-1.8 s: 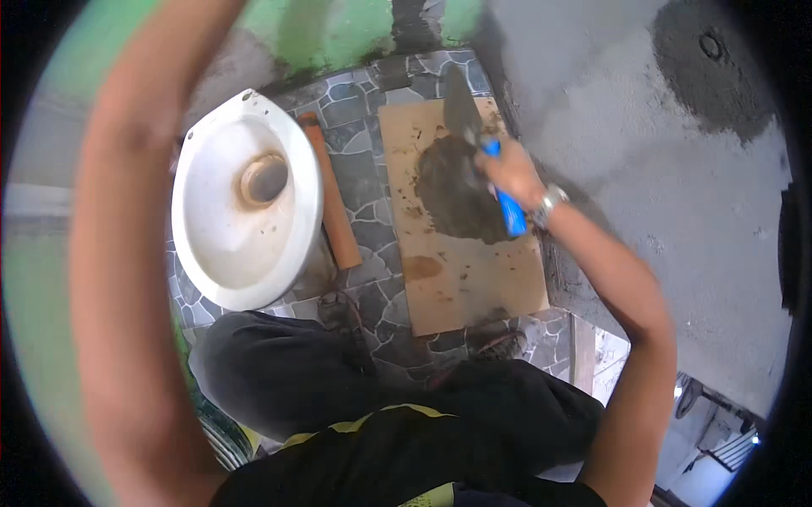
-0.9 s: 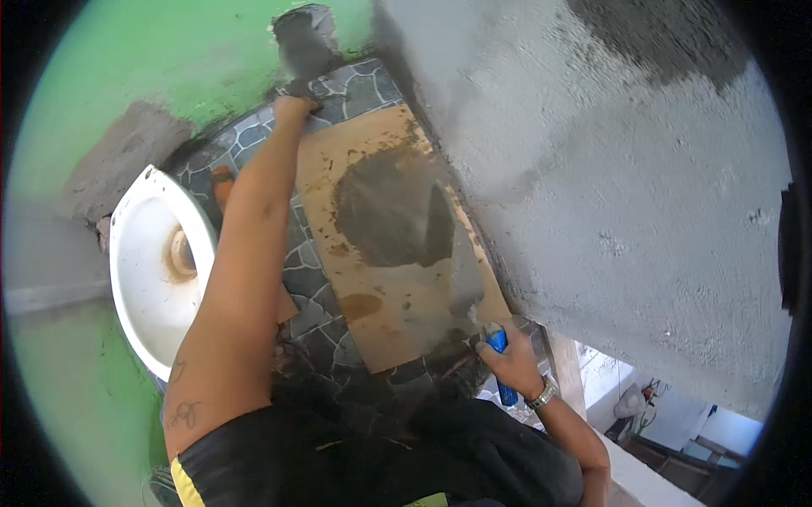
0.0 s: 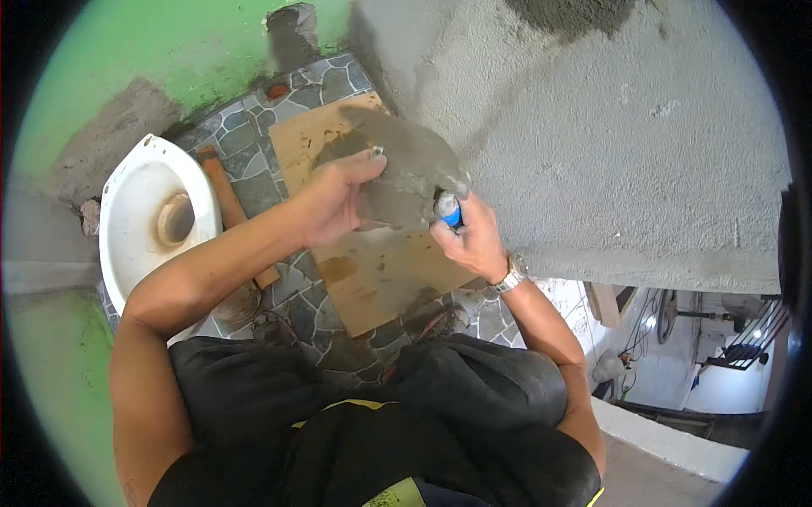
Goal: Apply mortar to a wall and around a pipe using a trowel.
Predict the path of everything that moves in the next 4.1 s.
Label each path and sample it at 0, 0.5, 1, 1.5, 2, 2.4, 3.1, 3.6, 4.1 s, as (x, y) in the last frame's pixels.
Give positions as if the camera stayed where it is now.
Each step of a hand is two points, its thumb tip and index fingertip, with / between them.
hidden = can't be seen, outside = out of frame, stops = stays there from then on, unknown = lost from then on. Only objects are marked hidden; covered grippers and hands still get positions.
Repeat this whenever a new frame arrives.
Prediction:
blue-handled trowel: (431, 184) (422, 217) (443, 238) (392, 232) (413, 178) (322, 101) (268, 117) (246, 130) (249, 133)
small square tile piece: (391, 190) (368, 199) (349, 196) (327, 201) (294, 194) (283, 178) (277, 177) (270, 181) (258, 177)
left hand: (381, 162)/(399, 160) (358, 168)/(383, 166) (334, 162)/(356, 162) (327, 167)/(346, 170) (275, 164)/(293, 161) (253, 155)/(271, 149) (236, 157)/(257, 149) (230, 157)/(254, 148) (223, 157)/(247, 146)
right hand: (437, 218)/(445, 196) (433, 238)/(438, 219) (445, 257)/(444, 238) (432, 274)/(426, 281) (417, 215)/(414, 210) (316, 103)/(320, 111) (258, 120)/(260, 130) (232, 126)/(232, 135) (249, 141)/(250, 149)

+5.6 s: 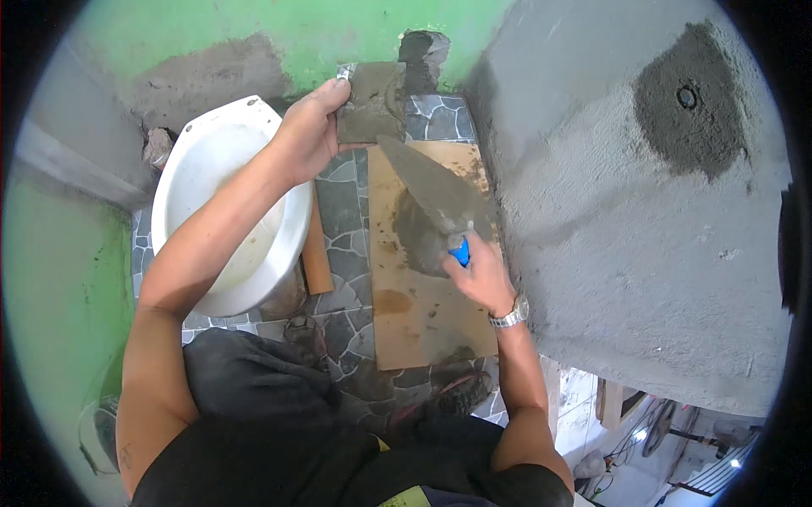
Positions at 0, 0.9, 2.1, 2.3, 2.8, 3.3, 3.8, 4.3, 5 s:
blue-handled trowel: (449, 213) (472, 137) (465, 71) (468, 70) (454, 79) (467, 65) (454, 61) (461, 58) (462, 54)
small square tile piece: (372, 104) (330, 93) (332, 91) (331, 94) (332, 93) (332, 93) (332, 92) (335, 90) (329, 94)
left hand: (347, 76)/(377, 81) (319, 79)/(331, 76) (315, 78)/(319, 77) (312, 81)/(316, 81) (316, 80)/(319, 78) (315, 80)/(319, 79) (315, 79)/(318, 77) (318, 77)/(321, 76) (309, 80)/(313, 78)
right hand: (447, 252)/(456, 237) (464, 169)/(480, 164) (474, 70)/(480, 66) (476, 70)/(486, 72) (469, 84)/(473, 72) (475, 67)/(483, 60) (464, 65)/(470, 56) (471, 58)/(479, 52) (479, 59)/(487, 51)

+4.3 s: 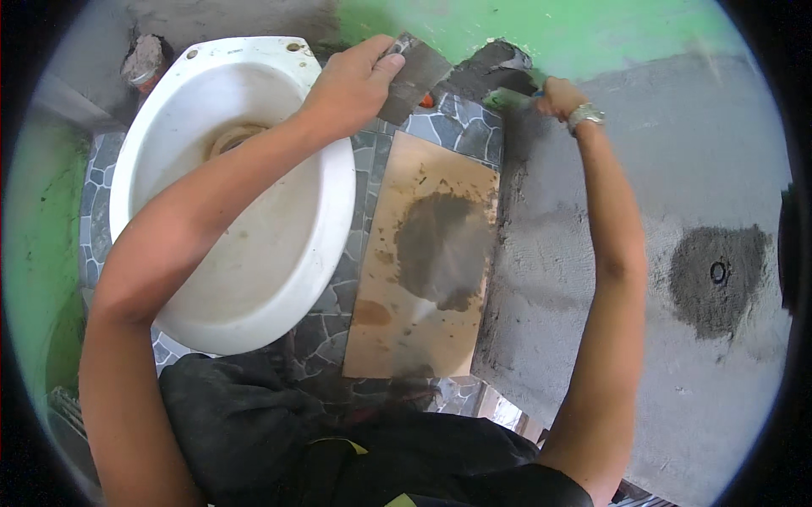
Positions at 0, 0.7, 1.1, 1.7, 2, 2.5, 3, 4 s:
blue-handled trowel: (528, 86) (534, 85) (519, 69) (512, 65) (527, 84) (534, 77) (539, 84) (520, 195)
small square tile piece: (410, 77) (398, 78) (407, 77) (401, 74) (405, 76) (402, 75) (403, 73) (379, 73)
left hand: (399, 54)/(397, 50) (384, 51)/(384, 47) (393, 52)/(390, 50) (391, 50)/(389, 47) (393, 51)/(388, 49) (391, 50)/(388, 48) (392, 51)/(389, 48) (368, 32)/(360, 20)
right hand: (539, 93)/(548, 89) (550, 101)/(560, 96) (539, 81)/(544, 75) (530, 76)/(541, 66) (546, 99)/(555, 89) (552, 91)/(561, 80) (546, 90)/(564, 93) (501, 245)/(515, 237)

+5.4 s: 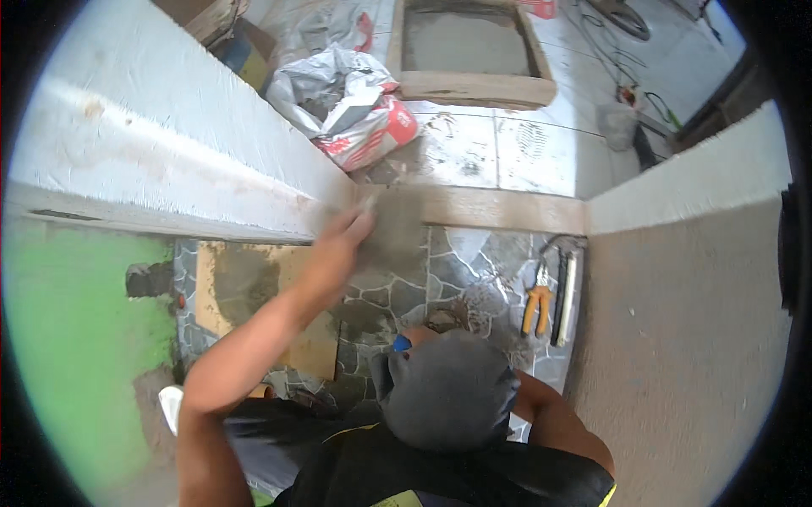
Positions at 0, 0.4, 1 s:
blue-handled trowel: (401, 342) (395, 351) (461, 201)
small square tile piece: (384, 231) (294, 76) hidden
left hand: (360, 209)/(373, 203) (315, 88)/(331, 84) (253, 349)/(243, 349)
right hand: (403, 358)/(406, 352) (391, 363)/(391, 355) (453, 239)/(455, 238)

